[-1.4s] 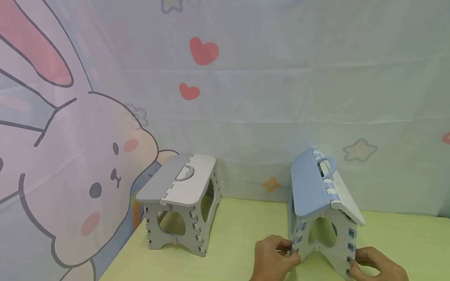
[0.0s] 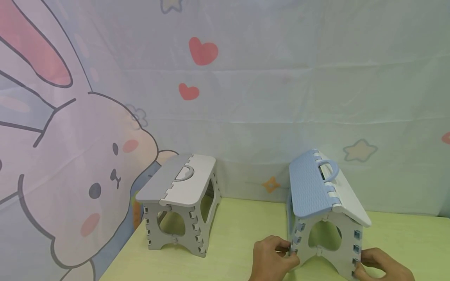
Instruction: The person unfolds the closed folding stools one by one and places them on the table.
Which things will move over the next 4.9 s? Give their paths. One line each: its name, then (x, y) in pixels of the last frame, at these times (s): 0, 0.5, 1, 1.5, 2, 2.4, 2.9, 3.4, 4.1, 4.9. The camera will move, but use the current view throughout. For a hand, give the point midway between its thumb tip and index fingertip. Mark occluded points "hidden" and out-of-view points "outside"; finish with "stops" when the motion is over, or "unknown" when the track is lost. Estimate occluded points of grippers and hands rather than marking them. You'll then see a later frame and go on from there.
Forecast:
left hand: (287, 244) (287, 244) (287, 244) (287, 243) (286, 243) (286, 243) (286, 243) (285, 243) (285, 216) (288, 197)
right hand: (341, 253) (342, 253) (344, 253) (348, 253) (348, 252) (349, 253) (350, 252) (350, 252) (363, 224) (364, 205)

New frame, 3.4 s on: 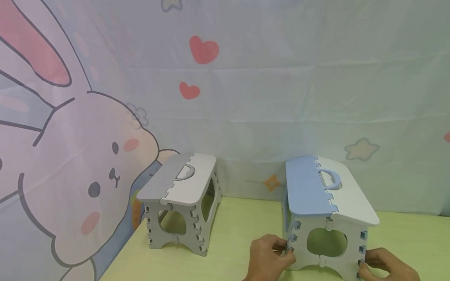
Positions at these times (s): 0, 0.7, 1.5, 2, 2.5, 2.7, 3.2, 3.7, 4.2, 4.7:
blue and white folding stool: (328, 215) (329, 214) (329, 214) (329, 213) (330, 214) (330, 214) (330, 214) (335, 214) (341, 214) hidden
left hand: (284, 243) (284, 218) (288, 199) (289, 199) (289, 199) (289, 199) (290, 200) (295, 201) (301, 201) unknown
right hand: (347, 253) (361, 226) (363, 208) (364, 207) (367, 205) (367, 204) (365, 204) (370, 207) (377, 208) unknown

